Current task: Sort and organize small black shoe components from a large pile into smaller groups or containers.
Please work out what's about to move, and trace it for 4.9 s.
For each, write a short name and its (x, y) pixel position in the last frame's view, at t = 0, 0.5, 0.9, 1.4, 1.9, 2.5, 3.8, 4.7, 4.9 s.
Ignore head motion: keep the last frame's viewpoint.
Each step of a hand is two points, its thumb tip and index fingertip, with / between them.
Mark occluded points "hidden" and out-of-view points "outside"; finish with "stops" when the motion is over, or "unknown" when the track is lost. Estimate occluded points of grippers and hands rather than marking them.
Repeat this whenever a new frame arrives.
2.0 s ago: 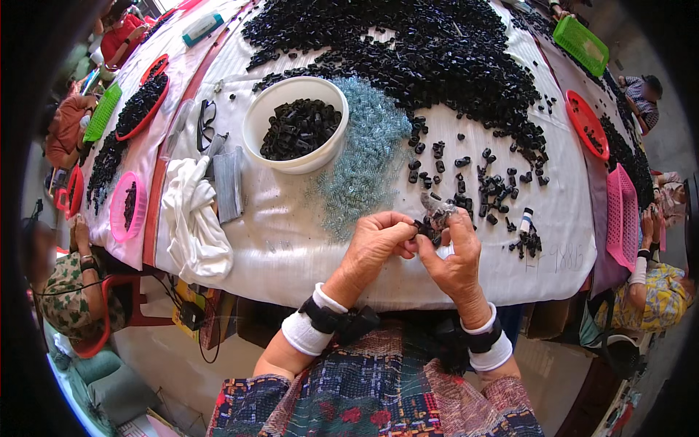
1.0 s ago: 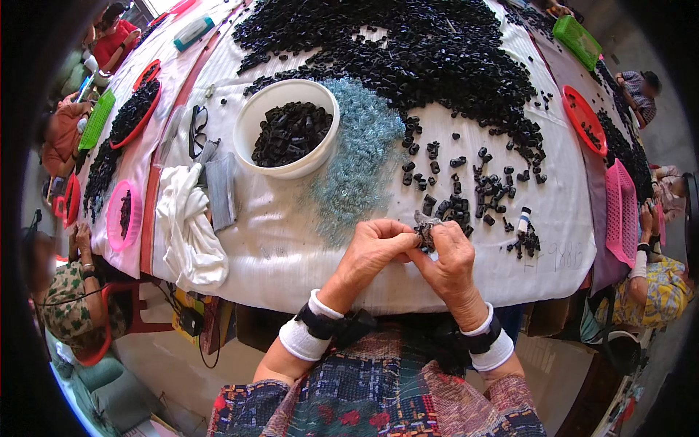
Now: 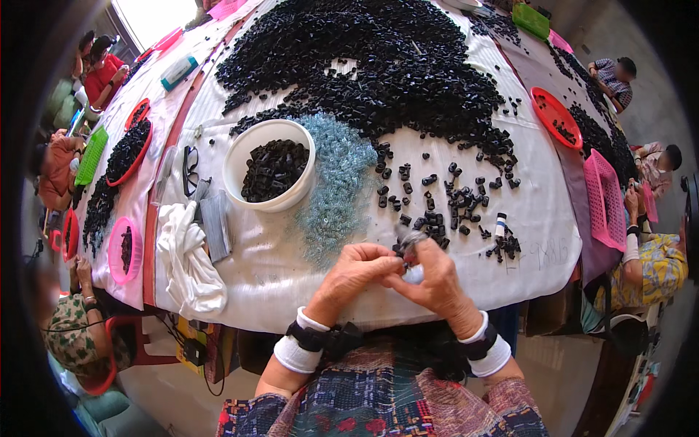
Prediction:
small black plastic component: (399, 251) (284, 166) hidden hidden hidden hidden hidden hidden hidden
small black plastic component: hidden hidden hidden hidden hidden hidden (398, 237) (397, 253) (397, 258)
left hand: (396, 260)/(399, 265) (273, 174)/(284, 172) (258, 158)/(267, 158) (296, 187)/(304, 181) (384, 250)/(394, 246) (382, 250)/(389, 249) (381, 250)/(388, 250) (383, 249)/(382, 248) (383, 256)/(384, 252)
right hand: (396, 267)/(409, 258) (414, 264)/(410, 255) (440, 236)/(439, 223) (395, 218)/(385, 203) (408, 192)/(401, 173) (420, 223)/(416, 214) (411, 217)/(407, 202) (400, 248)/(401, 229) (396, 259)/(390, 238)

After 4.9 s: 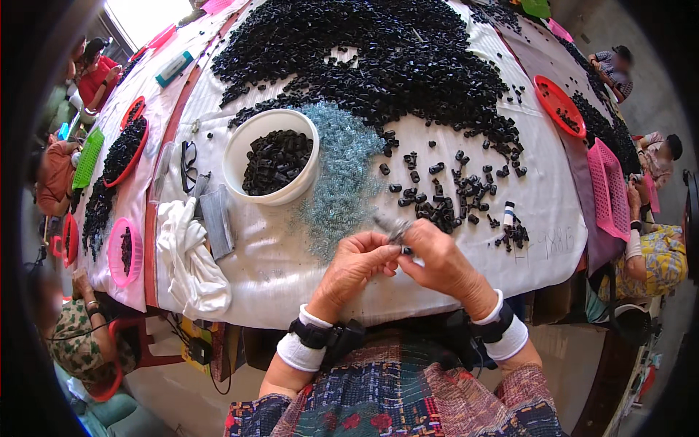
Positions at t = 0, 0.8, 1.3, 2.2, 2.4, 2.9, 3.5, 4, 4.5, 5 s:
small black plastic component: (406, 250) (392, 237) (396, 234) (408, 241) stops
left hand: (392, 248)/(392, 243) (383, 242)/(387, 233) (387, 240)/(391, 234) (399, 245)/(406, 237) stops
right hand: (405, 251)/(399, 230) (411, 240)/(413, 227) (410, 244)/(408, 232) (419, 249)/(415, 234) (431, 228)/(428, 205) (416, 206)/(412, 198) (432, 212)/(429, 199) (414, 205)/(409, 194) (419, 232)/(424, 211) (416, 236)/(419, 223)

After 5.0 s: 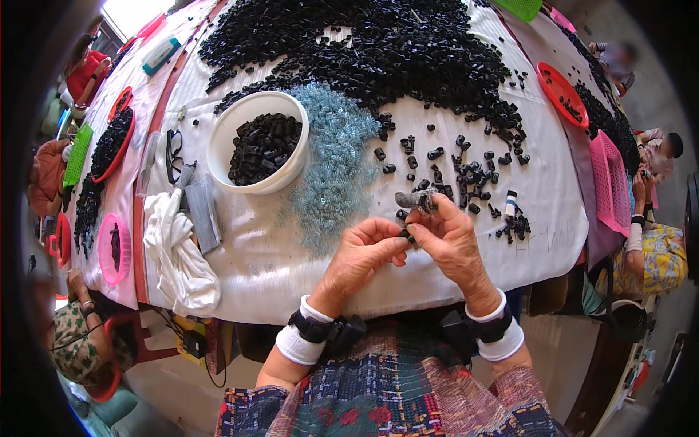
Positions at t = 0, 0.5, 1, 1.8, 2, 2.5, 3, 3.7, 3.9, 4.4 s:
left hand: (398, 241)/(401, 232) (397, 236)/(400, 228) (397, 237)/(400, 231) (405, 234)/(406, 230) (405, 233)/(406, 230) (396, 225)/(402, 225) (399, 227)/(405, 228) (405, 229)/(407, 231) (408, 229)/(411, 232) (412, 233)/(415, 237)
right hand: (413, 227)/(417, 212) (414, 224)/(416, 210) (414, 227)/(419, 218) (421, 234)/(420, 220) (421, 233)/(420, 220) (392, 245)/(412, 226) (398, 242)/(414, 232) (402, 242)/(418, 235) (406, 238)/(422, 235) (411, 237)/(428, 238)

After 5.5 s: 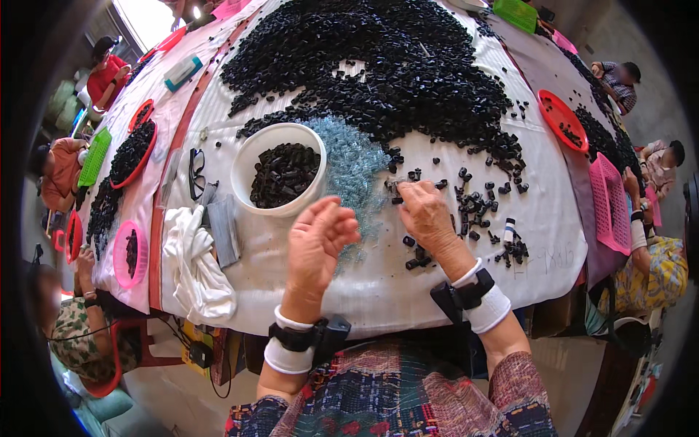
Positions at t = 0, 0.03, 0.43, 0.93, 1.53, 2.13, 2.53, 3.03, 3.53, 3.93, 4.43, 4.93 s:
small black plastic component: (408, 241) (408, 241) (397, 249) (394, 249) (400, 249) (394, 251) (393, 248) (403, 253) (410, 255) stops
left hand: (320, 202)/(328, 196) (333, 209)/(340, 203) (388, 243)/(389, 241) (383, 249)/(386, 243) (391, 253)/(394, 244) (389, 251)/(395, 243) (392, 249)/(396, 238) (402, 258)/(403, 249) (407, 261)/(405, 254) stops
right hand: (406, 204)/(403, 188) (405, 205)/(402, 189) (407, 252)/(404, 237) (396, 223)/(388, 206) (418, 253)/(420, 235) (422, 257)/(420, 246) (428, 260)/(424, 247) (427, 254)/(425, 244) (423, 261)/(421, 251) stops

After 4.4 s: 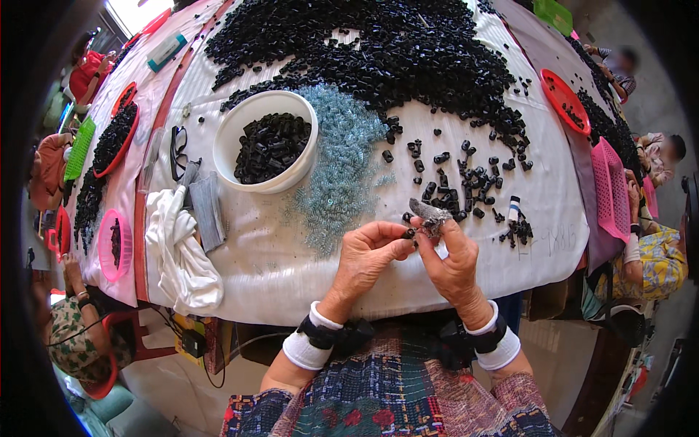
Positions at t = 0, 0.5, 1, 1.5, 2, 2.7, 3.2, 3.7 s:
right hand: (422, 234)/(422, 220) (421, 235)/(425, 225) (441, 227)/(441, 217) (436, 186)/(435, 177) (424, 181)/(423, 170) (417, 235)/(414, 222) stops

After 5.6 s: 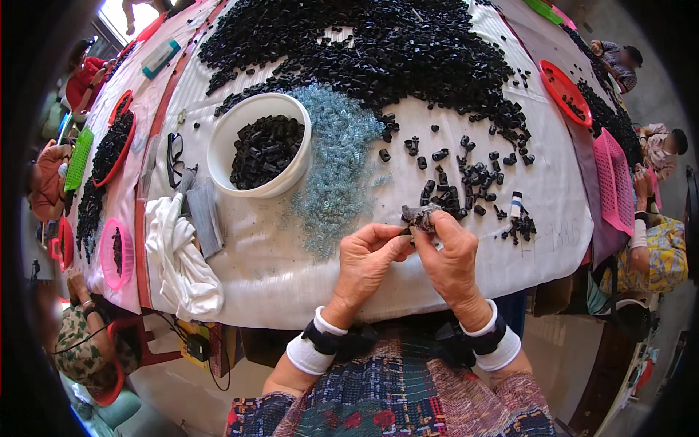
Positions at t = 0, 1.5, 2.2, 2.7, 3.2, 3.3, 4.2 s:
small black plastic component: (406, 231) (408, 230) (403, 231) hidden hidden hidden (322, 166)
left hand: (407, 240)/(405, 232) (405, 237)/(406, 229) (399, 235)/(401, 235) (402, 240)/(404, 241) (401, 238)/(405, 240) (401, 238)/(405, 239) (322, 179)/(332, 173)
right hand: (422, 229)/(424, 222) (414, 227)/(422, 222) (401, 254)/(413, 228) (404, 251)/(414, 239) (407, 244)/(422, 236) (405, 246)/(420, 238) (442, 211)/(449, 192)

